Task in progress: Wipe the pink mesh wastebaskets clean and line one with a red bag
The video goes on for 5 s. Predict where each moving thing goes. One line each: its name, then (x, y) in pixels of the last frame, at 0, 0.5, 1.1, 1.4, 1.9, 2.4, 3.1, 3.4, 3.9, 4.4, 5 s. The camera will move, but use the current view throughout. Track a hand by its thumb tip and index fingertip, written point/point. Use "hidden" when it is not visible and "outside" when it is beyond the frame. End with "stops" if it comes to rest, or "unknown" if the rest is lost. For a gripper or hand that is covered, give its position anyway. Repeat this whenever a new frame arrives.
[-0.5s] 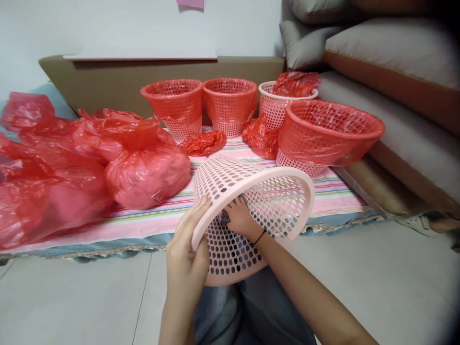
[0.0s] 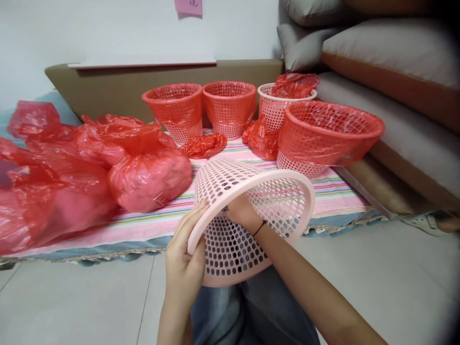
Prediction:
pink mesh wastebasket: (248, 218) (248, 218) (249, 217) (249, 218) (258, 216) (268, 208) (248, 213) (244, 216) (245, 213) stops
gray and purple cleaning cloth: (225, 214) (225, 209) (250, 289) (275, 250) (258, 229) (241, 242) (230, 255) (246, 236) (223, 256) (243, 250) (227, 255)
left hand: (204, 231)/(208, 208) (205, 231)/(206, 207) (204, 230)/(203, 209) (202, 233)/(203, 208) (219, 238)/(233, 207) (228, 244)/(223, 222) (201, 245)/(193, 236) (196, 238)/(189, 225) (201, 240)/(191, 222) (202, 237)/(191, 220) (203, 235)/(195, 217)

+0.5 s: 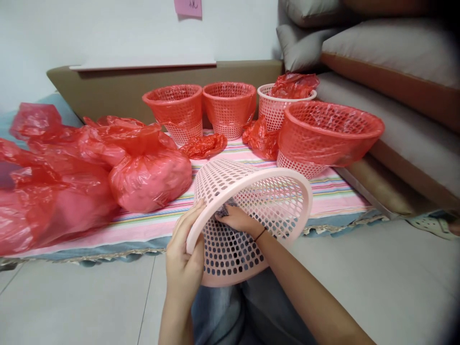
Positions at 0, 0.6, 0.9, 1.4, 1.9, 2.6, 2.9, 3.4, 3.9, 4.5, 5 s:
pink mesh wastebasket: (247, 218) (248, 218) (248, 218) (256, 217) (267, 209) (247, 213) (243, 217) (244, 213) (244, 216) (247, 216) (244, 218)
gray and purple cleaning cloth: (224, 210) (249, 289) (274, 250) (257, 230) (241, 242) (230, 255) (246, 237) (222, 256) (242, 251) (226, 255) (232, 252)
left hand: (205, 231)/(205, 207) (203, 231)/(203, 209) (201, 234)/(202, 209) (218, 238)/(231, 207) (228, 245)/(222, 223) (201, 245)/(192, 236) (196, 238)/(189, 225) (200, 240)/(190, 222) (202, 237)/(191, 220) (202, 236)/(195, 218) (209, 253)/(195, 239)
right hand: (215, 217)/(212, 212) (258, 307)/(236, 282) (281, 252)/(267, 236) (258, 251)/(243, 225) (233, 243)/(230, 224) (238, 278)/(225, 253) (263, 255)/(240, 232) (223, 277)/(216, 247) (263, 277)/(232, 254) (227, 269)/(222, 244) (238, 254)/(236, 240)

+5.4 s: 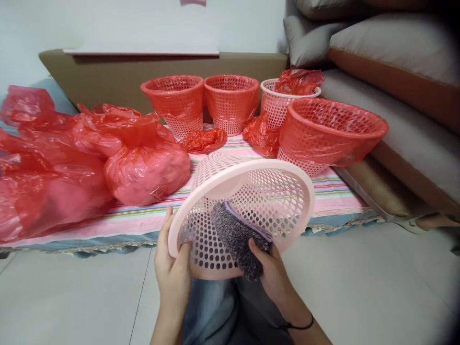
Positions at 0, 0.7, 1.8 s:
gray and purple cleaning cloth: (240, 237) (226, 242) (400, 183)
left hand: (189, 236)/(176, 215) (206, 249)/(190, 227) (215, 229)/(215, 196)
right hand: (249, 238)/(248, 228) (227, 267)/(220, 237) (337, 220)/(359, 184)

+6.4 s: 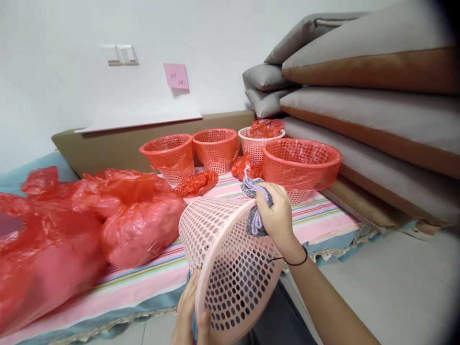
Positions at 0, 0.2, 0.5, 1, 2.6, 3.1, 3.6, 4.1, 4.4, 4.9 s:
pink mesh wastebasket: (230, 261) (230, 262) (230, 263) (238, 256) (228, 271) (226, 265) (220, 261) (219, 262) (233, 261) (232, 269)
gray and purple cleaning cloth: (256, 203) (263, 208) (273, 222) (257, 211) (247, 223) (226, 231) (245, 233) (284, 272) (303, 245) (269, 236)
right hand: (259, 191)/(253, 188) (267, 192)/(262, 191) (279, 201)/(273, 203) (253, 200)/(252, 197) (243, 209)/(241, 206) (222, 226)/(222, 222) (244, 226)/(242, 219) (285, 234)/(277, 237) (304, 222)/(299, 219) (267, 226)/(262, 217)

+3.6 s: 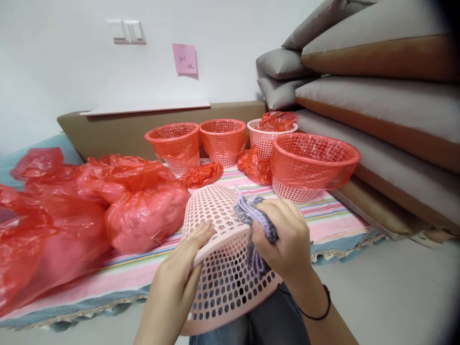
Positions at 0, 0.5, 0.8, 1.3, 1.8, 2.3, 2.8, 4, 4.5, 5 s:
pink mesh wastebasket: (226, 257) (225, 257) (238, 256) (241, 267) (232, 263) (235, 264) (234, 262) (232, 254) (234, 260) (233, 251)
gray and purple cleaning cloth: (256, 230) (290, 270) (315, 246) (283, 236) (287, 240) (283, 239) (276, 235) (247, 215) (236, 222) (256, 215)
left hand: (203, 256)/(214, 231) (179, 273)/(188, 246) (190, 282)/(185, 268) (210, 269)/(207, 244) (216, 269)/(233, 239) (240, 261)/(253, 231) (235, 257)/(249, 232) (182, 285)/(180, 278) (200, 228)/(201, 210) (228, 222)/(233, 212)
right hand: (256, 222)/(253, 214) (294, 232)/(284, 235) (318, 223)/(312, 218) (281, 224)/(276, 214) (288, 224)/(281, 217) (282, 225)/(277, 215) (279, 226)/(274, 215) (242, 215)/(240, 206) (224, 228)/(230, 223) (252, 212)/(252, 203)

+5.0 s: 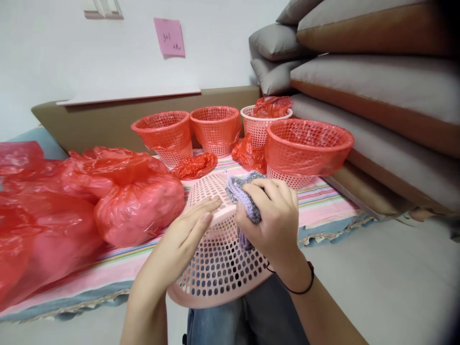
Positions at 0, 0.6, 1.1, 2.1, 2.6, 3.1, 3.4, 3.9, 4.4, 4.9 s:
pink mesh wastebasket: (221, 241) (226, 243) (224, 246) (247, 246) (222, 252) (222, 247) (225, 246) (228, 247) (229, 247) (219, 250)
gray and purple cleaning cloth: (244, 204) (287, 244) (260, 213) (305, 212) (221, 209) (235, 210) (279, 219) (279, 219) (224, 208) (260, 222)
left hand: (215, 213)/(222, 202) (201, 226)/(208, 214) (197, 231)/(206, 217) (180, 256)/(197, 237) (172, 225)/(174, 207) (207, 232)/(219, 208) (202, 235)/(213, 211) (203, 236)/(221, 214) (211, 231)/(221, 213) (195, 251)/(203, 222)
right hand: (240, 201)/(240, 192) (292, 213)/(284, 214) (263, 200)/(258, 192) (307, 194)/(303, 193) (215, 210)/(218, 198) (229, 209)/(231, 200) (279, 200)/(273, 198) (283, 201)/(277, 197) (219, 216)/(218, 207) (262, 210)/(260, 201)

